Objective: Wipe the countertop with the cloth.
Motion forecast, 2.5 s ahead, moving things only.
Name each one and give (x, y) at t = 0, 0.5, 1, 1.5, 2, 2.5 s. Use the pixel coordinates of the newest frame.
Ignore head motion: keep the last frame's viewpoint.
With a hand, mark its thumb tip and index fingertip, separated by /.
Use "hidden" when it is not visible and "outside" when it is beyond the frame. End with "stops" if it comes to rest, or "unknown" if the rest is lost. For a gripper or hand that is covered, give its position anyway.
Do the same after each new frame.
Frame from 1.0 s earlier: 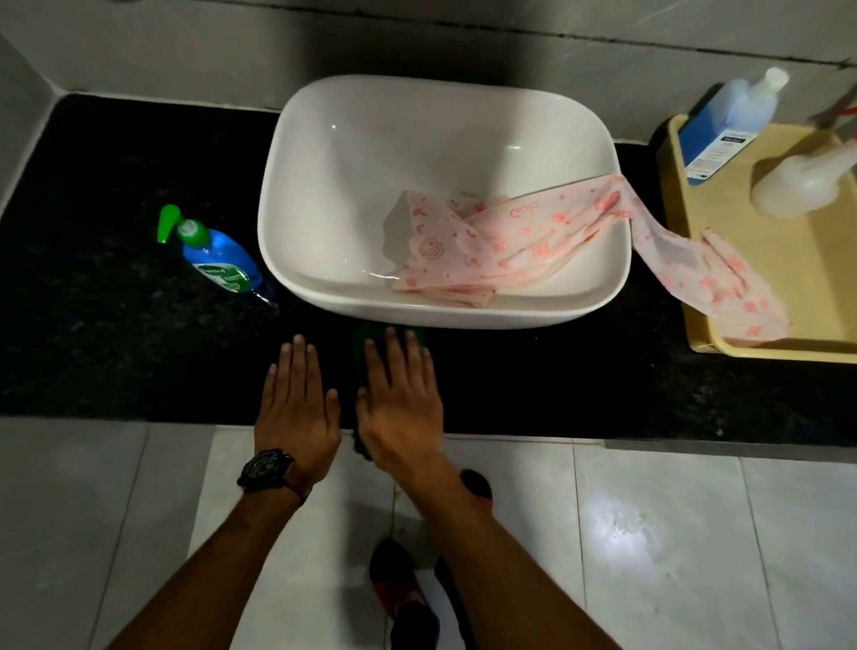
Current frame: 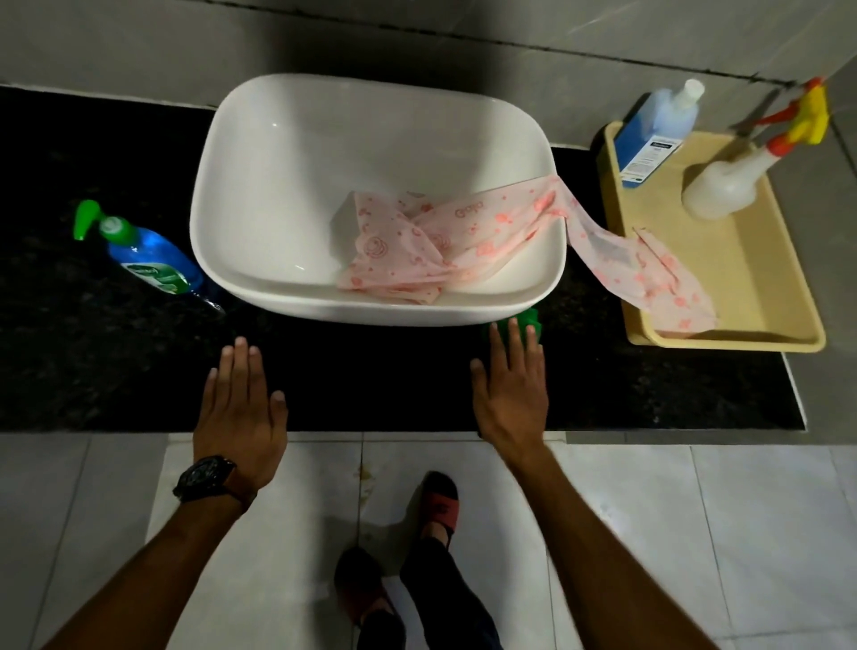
dark green cloth: (517, 338) (383, 359) (653, 328) (786, 250) (758, 245) outside
left hand: (273, 391)/(249, 351) (285, 394)/(252, 355) (595, 378)/(582, 323) (690, 264)/(657, 222) (662, 261)/(629, 225) (707, 236)/(659, 203)
right hand: (480, 358)/(499, 327) (375, 404)/(377, 366) (673, 393)/(663, 336) (776, 283)/(781, 264) (743, 270)/(750, 271) outside

